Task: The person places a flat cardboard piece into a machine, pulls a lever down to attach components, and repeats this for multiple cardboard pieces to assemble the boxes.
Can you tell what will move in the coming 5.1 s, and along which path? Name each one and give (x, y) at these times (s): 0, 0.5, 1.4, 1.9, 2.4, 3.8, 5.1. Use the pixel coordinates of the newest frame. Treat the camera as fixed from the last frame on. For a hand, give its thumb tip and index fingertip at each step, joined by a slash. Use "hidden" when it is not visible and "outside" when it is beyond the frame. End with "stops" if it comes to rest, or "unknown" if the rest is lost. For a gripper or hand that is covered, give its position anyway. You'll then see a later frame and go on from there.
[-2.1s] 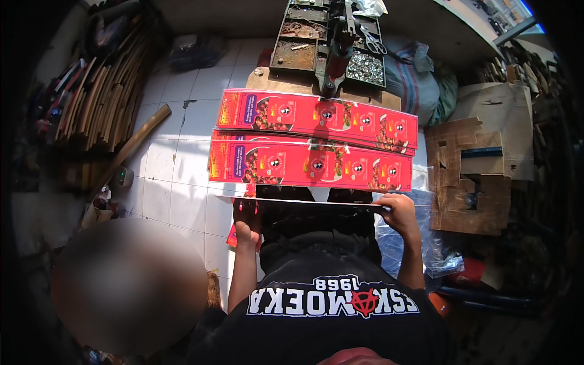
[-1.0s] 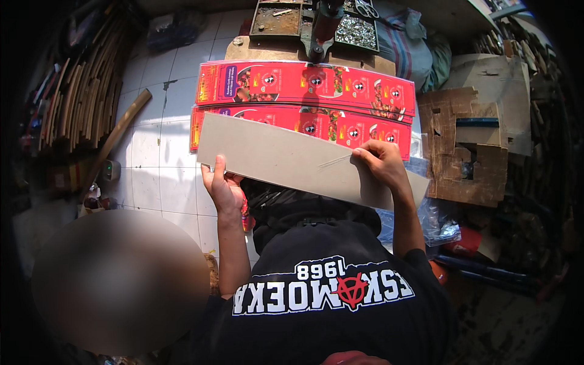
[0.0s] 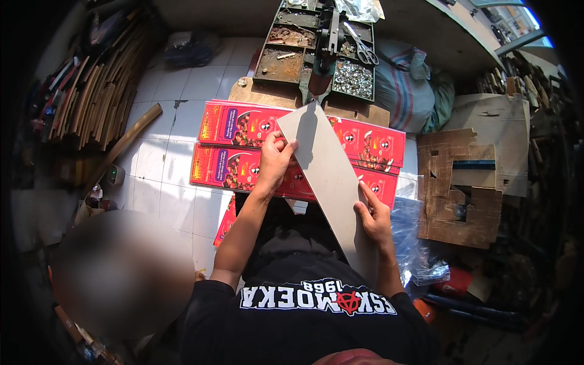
red printed cardboard strip with grey back: (336, 187) (337, 173) (339, 175) (339, 174) (338, 176) (326, 187) (323, 183)
left hand: (296, 139)/(289, 133) (301, 133)/(294, 126) (302, 133)/(295, 126) (301, 134)/(285, 114) (299, 133)/(287, 116) (279, 154)/(276, 144) (279, 154)/(276, 142)
right hand: (357, 203)/(362, 183) (361, 195)/(366, 175) (362, 195)/(366, 176) (362, 194)/(366, 175) (362, 194)/(363, 179) (356, 84)/(357, 79) (344, 85)/(344, 79)

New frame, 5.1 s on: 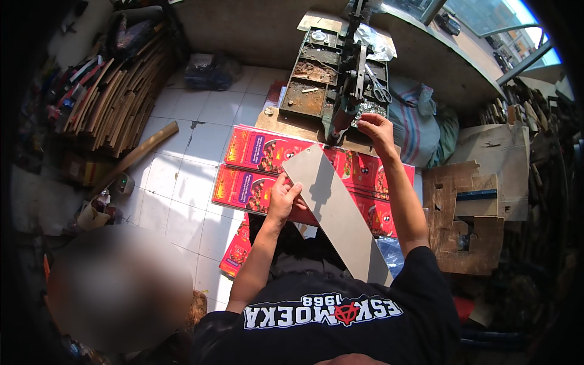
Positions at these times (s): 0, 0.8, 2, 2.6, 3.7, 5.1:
red printed cardboard strip with grey back: (339, 212) (338, 213) (338, 212) (338, 212) (362, 199) (360, 199)
small metal eyelet: (358, 122) (339, 132) (340, 132) (344, 132) hidden hidden
left hand: (300, 183)/(296, 172) (300, 183)/(298, 173) (301, 183)/(298, 173) (302, 183)/(299, 172) (338, 156)/(330, 142) (337, 157)/(323, 135)
right hand: (361, 121)/(361, 115) (340, 133)/(340, 127) (340, 130)/(342, 120) (343, 134)/(343, 122) (371, 195)/(379, 175) (370, 195)/(378, 175)

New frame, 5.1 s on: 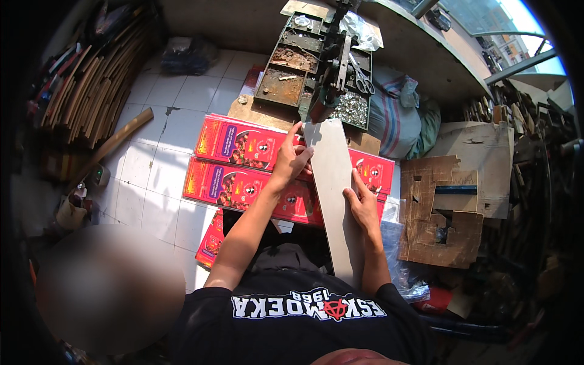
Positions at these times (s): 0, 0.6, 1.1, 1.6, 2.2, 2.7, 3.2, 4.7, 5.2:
red printed cardboard strip with grey back: (336, 193) (334, 195) (338, 198) (370, 189) (364, 179) (364, 181) (382, 205) (347, 222) (317, 200)
left hand: (312, 150)/(299, 126) (310, 148)/(297, 124) (308, 170)/(289, 138) (302, 204)/(296, 148) (291, 188)/(289, 160) (271, 174)/(268, 153) (279, 215)/(272, 184) (252, 234)/(252, 216) (212, 202)/(210, 192)
right hand: (346, 189)/(355, 169) (345, 189)/(354, 168) (349, 208)/(360, 183) (373, 214)/(371, 206) (379, 205)/(373, 196) (413, 207)/(422, 202) (429, 228)/(443, 229) (409, 237)/(414, 231) (371, 209)/(369, 200)

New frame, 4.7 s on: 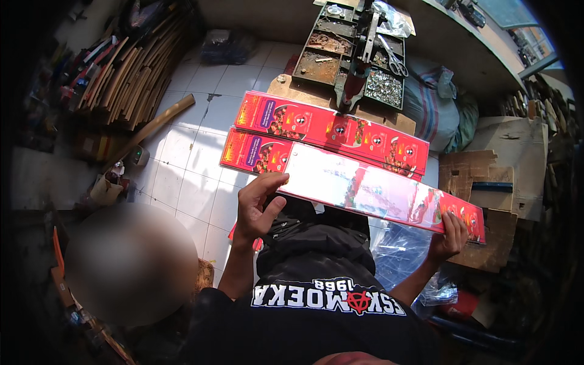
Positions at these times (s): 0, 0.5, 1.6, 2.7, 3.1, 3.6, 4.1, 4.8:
red printed cardboard strip with grey back: (379, 193) (350, 171) (335, 131) stops
left hand: (283, 193)/(284, 176) (248, 166)/(246, 158) (262, 136)/(248, 124) (259, 139)/(250, 126) unknown
right hand: (441, 218)/(447, 212) (404, 185)/(402, 175) (363, 161)/(366, 148) stops

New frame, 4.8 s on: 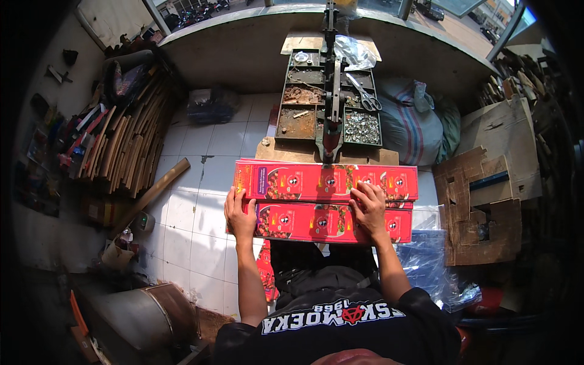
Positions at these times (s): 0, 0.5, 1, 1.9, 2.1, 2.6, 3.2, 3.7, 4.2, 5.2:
small metal eyelet: hidden hidden hidden (364, 116) (364, 114) (364, 116) (347, 141) (332, 152) hidden hidden
left hand: (252, 201)/(243, 192) (251, 201)/(242, 191) (254, 202)/(245, 192) (252, 201)/(243, 191) (252, 201)/(243, 191) (252, 201)/(243, 191) (253, 200)/(244, 191) (254, 200)/(244, 190) (253, 200)/(244, 191) (231, 217)/(223, 209)
right hand: (352, 202)/(354, 191) (359, 139)/(357, 129) (361, 125)/(359, 125) (363, 117)/(363, 117) (363, 114)/(365, 117) (362, 116)/(363, 119) (349, 143)/(347, 141) (333, 153)/(338, 151) (346, 145)/(347, 138) (424, 174)/(417, 170)

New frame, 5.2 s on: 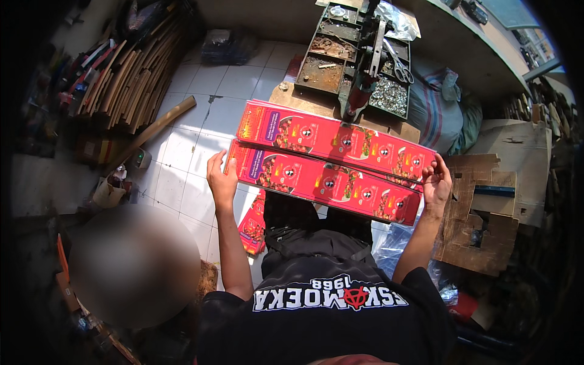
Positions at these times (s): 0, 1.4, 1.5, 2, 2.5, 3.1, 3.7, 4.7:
red printed cardboard strip with grey back: (324, 182) (321, 194) (327, 192) (364, 206) (369, 191) stops
left hand: (232, 160)/(225, 150) (183, 193)/(183, 147) (203, 176)/(194, 145) (326, 153)/(323, 128) (337, 138)/(333, 127) stops
right hand: (443, 161)/(436, 154) (486, 244)/(467, 244) (482, 239)/(464, 242) (403, 219)/(395, 234) (395, 212)/(396, 229) (394, 201)/(395, 219) (393, 200)/(392, 216) (396, 206)/(396, 224)

